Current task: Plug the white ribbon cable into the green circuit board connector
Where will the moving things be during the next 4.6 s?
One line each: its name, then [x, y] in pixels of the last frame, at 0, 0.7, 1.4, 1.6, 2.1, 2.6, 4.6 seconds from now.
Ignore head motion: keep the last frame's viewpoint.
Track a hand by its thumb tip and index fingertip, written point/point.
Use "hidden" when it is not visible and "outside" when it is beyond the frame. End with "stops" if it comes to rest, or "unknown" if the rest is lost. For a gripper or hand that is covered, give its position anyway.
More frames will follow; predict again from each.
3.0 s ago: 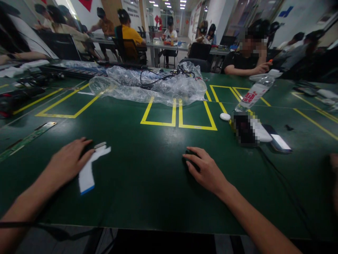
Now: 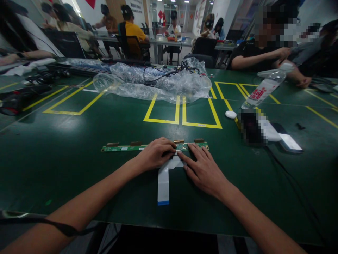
white ribbon cable: [164, 176] [163, 176] [163, 175] [163, 176] [164, 176] [164, 175] [64, 164]
long green circuit board: [155, 147] [155, 147] [155, 147] [155, 147] [155, 147] [154, 148] [12, 141]
left hand: [172, 154]/[177, 153] [173, 154]/[176, 154] [173, 154]/[176, 154] [172, 154]/[176, 153] [172, 154]/[175, 152] [172, 152]/[175, 153] [66, 153]/[71, 141]

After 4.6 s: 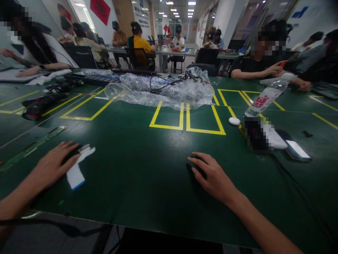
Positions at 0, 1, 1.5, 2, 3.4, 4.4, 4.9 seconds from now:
white ribbon cable: [75, 167] [171, 175] [171, 175] [169, 178] [168, 177] [152, 184] [114, 177]
long green circuit board: [31, 148] [31, 148] [62, 152] [89, 155] [160, 149] [146, 154] [89, 149]
left hand: [77, 156]/[82, 145] [114, 144]/[110, 136] unknown
right hand: [195, 169]/[187, 159] [194, 172]/[188, 156] [194, 172]/[188, 157] [192, 173]/[186, 158] [186, 172]/[183, 155] [194, 168]/[189, 154] [194, 168]/[189, 156]

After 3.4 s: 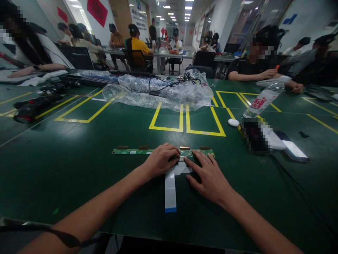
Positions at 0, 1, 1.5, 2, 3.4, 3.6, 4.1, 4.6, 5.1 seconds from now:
white ribbon cable: [170, 181] [154, 189] [113, 182] [74, 175] [172, 178] [172, 179] [175, 183] stops
long green circuit board: [163, 152] [148, 158] [87, 153] [29, 148] [40, 154] [90, 157] [165, 153] stops
left hand: [178, 159]/[180, 159] [162, 170]/[168, 160] unknown
right hand: [188, 176]/[185, 158] [196, 172]/[191, 157] [197, 171]/[191, 159] [196, 172]/[190, 161] stops

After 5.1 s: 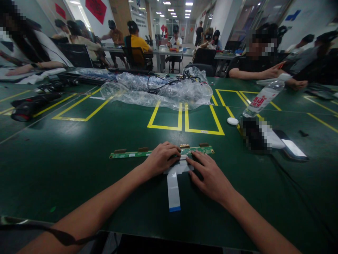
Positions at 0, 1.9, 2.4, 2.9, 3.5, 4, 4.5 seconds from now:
white ribbon cable: [173, 181] hidden [139, 175] [172, 181] stops
long green circuit board: [162, 152] hidden [35, 144] [35, 144] [35, 144] [52, 149] [65, 152]

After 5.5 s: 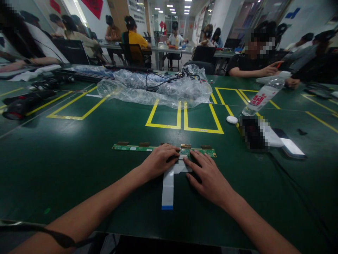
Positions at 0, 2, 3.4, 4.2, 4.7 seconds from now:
white ribbon cable: [168, 179] [87, 170] [169, 177] [167, 178] [165, 177]
long green circuit board: [164, 150] [26, 146] [45, 152] [167, 148] [167, 148]
left hand: [177, 159]/[181, 157] [93, 153]/[96, 144] [64, 163]/[68, 147] [177, 158]/[183, 155] [178, 156]/[181, 155]

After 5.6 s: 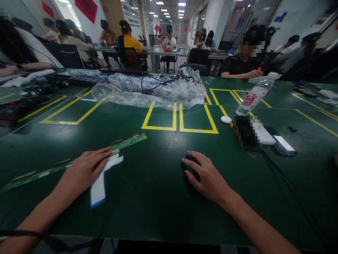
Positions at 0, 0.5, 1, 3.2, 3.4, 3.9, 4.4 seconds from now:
white ribbon cable: [99, 179] [95, 176] [91, 173] [164, 178] stops
long green circuit board: [79, 162] [52, 156] [23, 149] [53, 158] [113, 151] [159, 150] [159, 152]

